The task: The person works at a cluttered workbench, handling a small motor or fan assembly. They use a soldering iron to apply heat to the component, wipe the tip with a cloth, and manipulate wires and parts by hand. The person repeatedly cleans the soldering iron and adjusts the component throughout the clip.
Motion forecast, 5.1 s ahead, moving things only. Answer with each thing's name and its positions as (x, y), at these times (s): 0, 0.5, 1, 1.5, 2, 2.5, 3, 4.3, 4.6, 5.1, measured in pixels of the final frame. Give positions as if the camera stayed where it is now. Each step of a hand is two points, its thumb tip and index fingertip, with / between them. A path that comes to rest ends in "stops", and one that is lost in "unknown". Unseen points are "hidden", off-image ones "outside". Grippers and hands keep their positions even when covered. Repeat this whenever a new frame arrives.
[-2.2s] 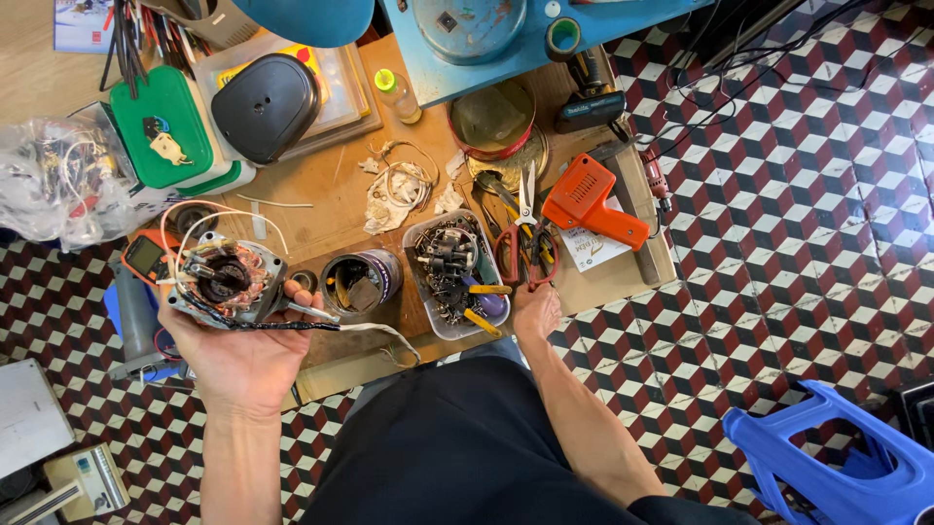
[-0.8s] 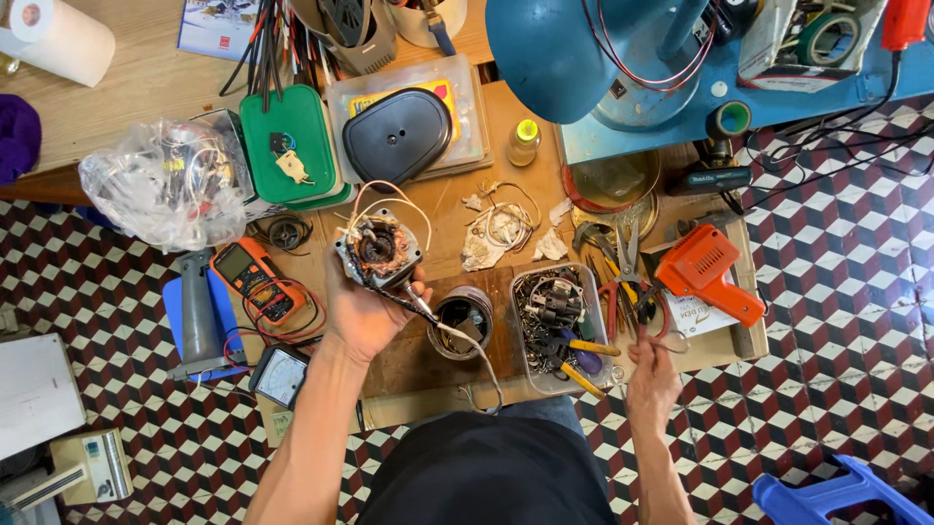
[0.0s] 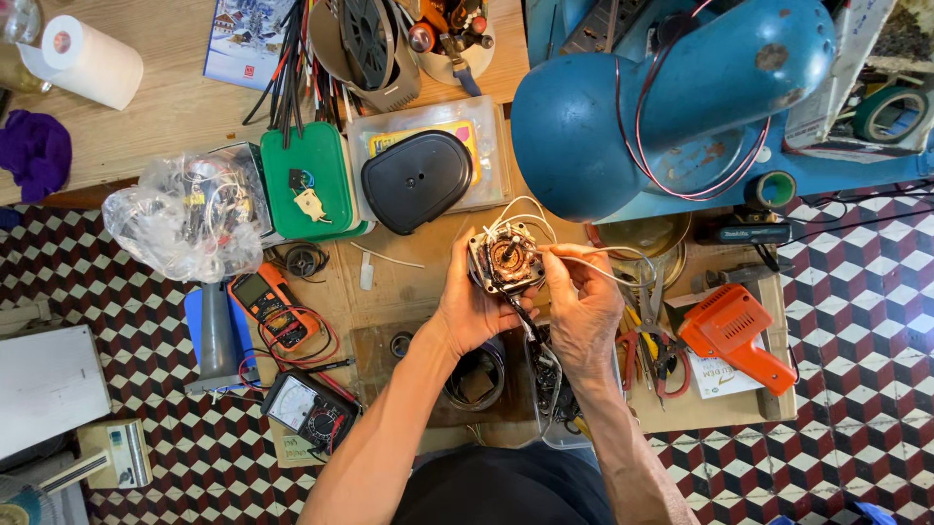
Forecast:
motor stator with copper windings: (506, 258) (502, 254) (502, 256) (500, 258) (490, 258) (488, 257) (480, 258) (486, 258) stops
rotor with steel shaft: (508, 257) (504, 251) (506, 256) (504, 258) (493, 259) stops
metal motor end housing: (489, 265) (484, 261) (483, 261) (480, 264) (471, 264) (467, 264) (459, 265) stops
bent white wire: (606, 262) (591, 232) (589, 235) (587, 237) (570, 239) (592, 241) (574, 258) (556, 299) (524, 305) (511, 310)
left hand: (462, 227)/(528, 255) (462, 224)/(529, 259) (463, 225)/(525, 262) (461, 225)/(520, 259) (453, 227)/(511, 270) (447, 229)/(509, 262) (438, 235)/(499, 258) (450, 232)/(504, 255) (448, 233)/(499, 251) (446, 234)/(490, 246)
right hand: (549, 258)/(555, 250) (530, 231)/(541, 223) (529, 234)/(537, 230) (528, 236)/(535, 231) (512, 238)/(519, 232) (530, 236)/(538, 232) (518, 248)/(525, 246) (511, 280)/(517, 268) (492, 282)/(497, 266) (487, 286)/(491, 266)

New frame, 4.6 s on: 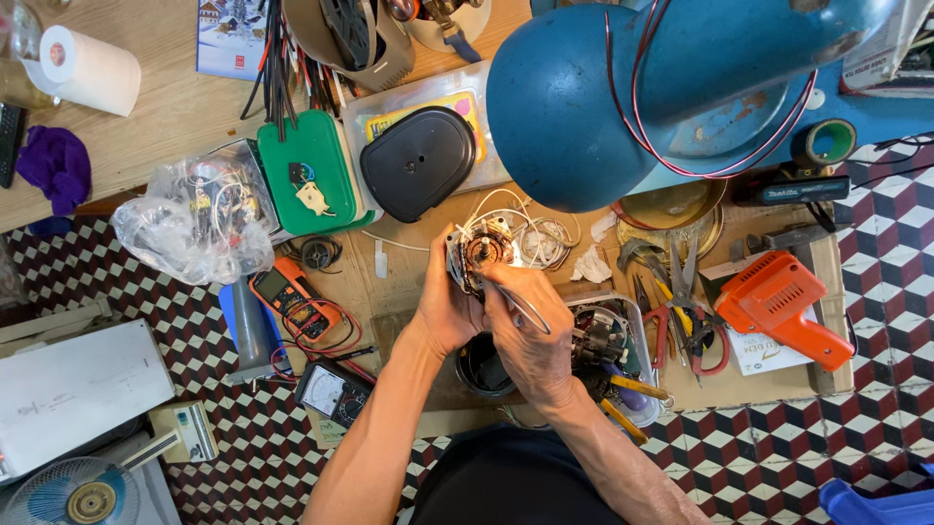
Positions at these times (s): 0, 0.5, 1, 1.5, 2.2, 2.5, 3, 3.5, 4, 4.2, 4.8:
motor stator with copper windings: (482, 254) (484, 253) (484, 253) (482, 254) (482, 255) (479, 255) (474, 257) (400, 295) (430, 337) (443, 342) (459, 333)
rotor with steel shaft: (482, 252) (484, 253) (483, 253) (481, 254) (480, 255) (478, 255) (472, 257) (400, 295) (401, 328) (401, 341) (409, 336)
metal motor end housing: (458, 261) (456, 259) (453, 260) (451, 260) (451, 263) (448, 264) (446, 267) (387, 309) (404, 347) (416, 352) (430, 341)
bent white wire: (522, 309) (507, 316) (482, 344) (481, 346) (503, 336) (505, 333) (524, 326) (660, 330) hidden hidden hidden
left hand: (443, 227)/(500, 241) (442, 228)/(489, 237) (436, 228)/(492, 239) (434, 230)/(490, 237) (435, 230)/(488, 237) (433, 231)/(485, 235) (425, 239)/(480, 238) (343, 283)/(417, 279) (362, 335)/(434, 307) (380, 342)/(440, 307) (407, 352)/(452, 310)
right hand: (487, 285)/(489, 269) (482, 290)/(481, 271) (472, 311)/(469, 281) (472, 318)/(468, 284) (479, 302)/(477, 279) (478, 301)/(477, 278) (483, 299)/(485, 280) (650, 374)/(654, 364) (613, 379)/(647, 335) (452, 418)/(497, 336) (437, 404)/(472, 314)

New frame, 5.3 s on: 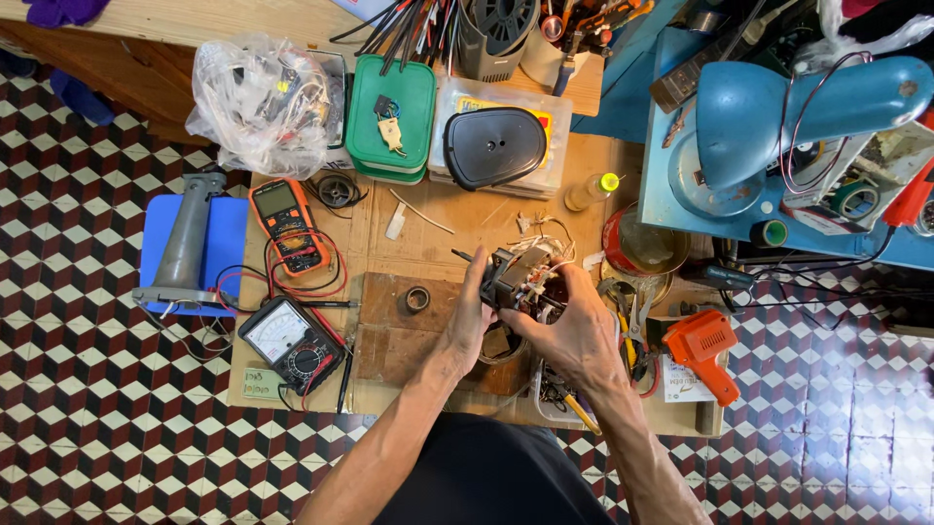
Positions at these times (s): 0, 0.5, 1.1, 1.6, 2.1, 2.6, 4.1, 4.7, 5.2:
motor stator with copper windings: (527, 277) (532, 284) (543, 369) (406, 355) (424, 357) stops
rotor with steel shaft: (479, 264) (489, 270) (393, 262) (378, 284) (454, 252) (497, 240) (571, 279) (583, 294) (596, 298)
metal motor end housing: (495, 277) (501, 281) (381, 266) (368, 285) (445, 250) (477, 243) (458, 245) (461, 225) (461, 225)
left hand: (479, 257)/(520, 265) (486, 258)/(504, 277) (351, 255)/(371, 250) (340, 279)/(364, 266) (427, 244)/(447, 242) (462, 218)/(473, 237) (438, 218)/(452, 242) (475, 248)/(471, 247) (508, 264)/(512, 254)
right hand: (509, 316)/(551, 268) (516, 322)/(560, 273) (520, 408)/(551, 351) (408, 373)/(411, 342) (556, 284)/(558, 276) (496, 246)/(513, 220) (585, 283)/(571, 279) (597, 298)/(580, 291) (611, 304)/(592, 296)

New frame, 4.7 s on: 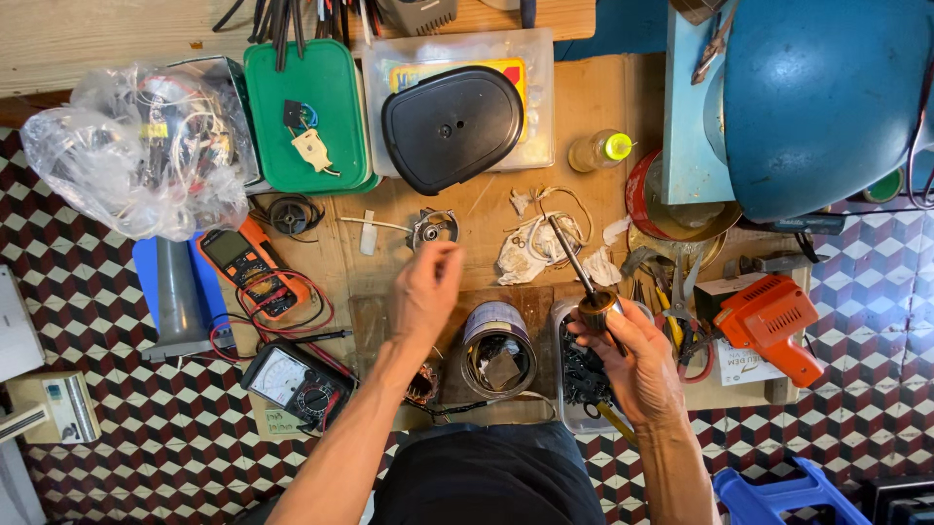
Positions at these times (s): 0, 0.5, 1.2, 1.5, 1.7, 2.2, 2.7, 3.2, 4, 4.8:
rotor with steel shaft: (595, 306) (613, 313) (619, 320) (613, 318) (611, 321) (608, 325) (604, 326) (598, 330) (597, 331) (542, 339)
small washer: hidden hidden (524, 236) (541, 230) (541, 231) (539, 230) (540, 228) (533, 233) (513, 246) hidden
left hand: (456, 255)/(452, 252) (509, 246)/(512, 233) (517, 232)/(513, 226) (525, 242)/(531, 233) (527, 243)/(531, 232) (521, 239)/(525, 232) (523, 240)/(524, 228) (515, 244)/(530, 231) (497, 245)/(513, 248) (488, 293)/(488, 299)
right hand: (613, 316)/(593, 298) (632, 326)/(609, 304) (640, 327)/(612, 314) (638, 328)/(607, 317) (636, 332)/(606, 318) (634, 336)/(605, 324) (627, 337)/(601, 322) (612, 341)/(595, 316) (586, 352)/(607, 313) (531, 361)/(549, 327)

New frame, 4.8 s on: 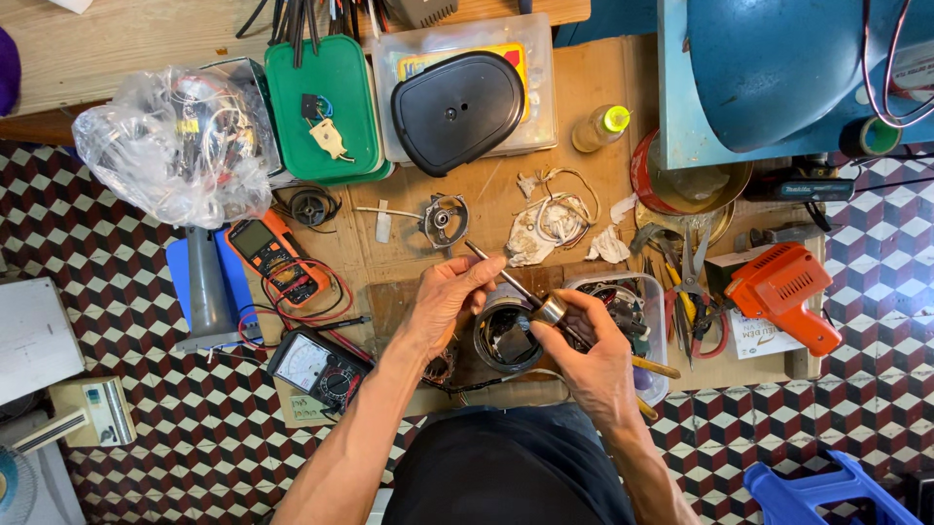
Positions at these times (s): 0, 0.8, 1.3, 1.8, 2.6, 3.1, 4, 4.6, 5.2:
rotor with steel shaft: (549, 309) (554, 311) (592, 337) (662, 354) (626, 302) (625, 301) (627, 301) (617, 300) (613, 300)
small washer: hidden hidden hidden hidden hidden (525, 250) (530, 231) (534, 214) (536, 223)
small crumpled tissue scrap: hidden hidden hidden (519, 236) (507, 250) (484, 251) hidden hidden hidden
left hand: (495, 265)/(495, 273) (503, 257)/(501, 265) (496, 247)/(495, 243) (523, 245)/(522, 219) (512, 263)/(504, 239) (478, 258)/(474, 250) (520, 259)/(519, 251) (527, 220)/(533, 211) (528, 224)/(533, 216)
right hand: (538, 330)/(556, 298) (552, 322)/(554, 301) (587, 350)/(595, 328) (666, 363)/(670, 345) (626, 308)/(627, 299) (630, 300)/(623, 299) (631, 301)/(625, 300) (613, 308)/(623, 292) (600, 320)/(625, 292)

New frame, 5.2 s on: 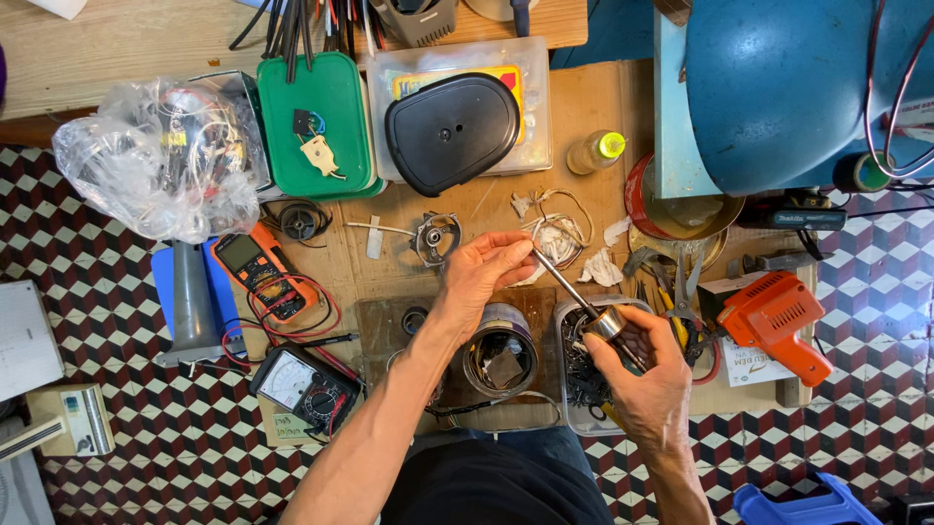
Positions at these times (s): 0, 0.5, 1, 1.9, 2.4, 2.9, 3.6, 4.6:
rotor with steel shaft: (607, 324) (607, 323) (599, 318) (576, 316) (570, 310) (565, 322) (555, 319) (548, 301)
left hand: (522, 246)/(527, 236) (520, 255)/(535, 245) (510, 250)/(529, 247) (508, 248)/(527, 251) (509, 256)/(527, 251) (511, 260)/(530, 255) (495, 247)/(514, 247) (496, 247)/(522, 233)
right hand: (594, 344)/(619, 315) (609, 341)/(614, 308) (585, 342)/(613, 304) (580, 323)/(577, 307) (561, 330)/(580, 298) (595, 303)/(563, 328) (577, 312)/(550, 317) (534, 318)/(563, 289)

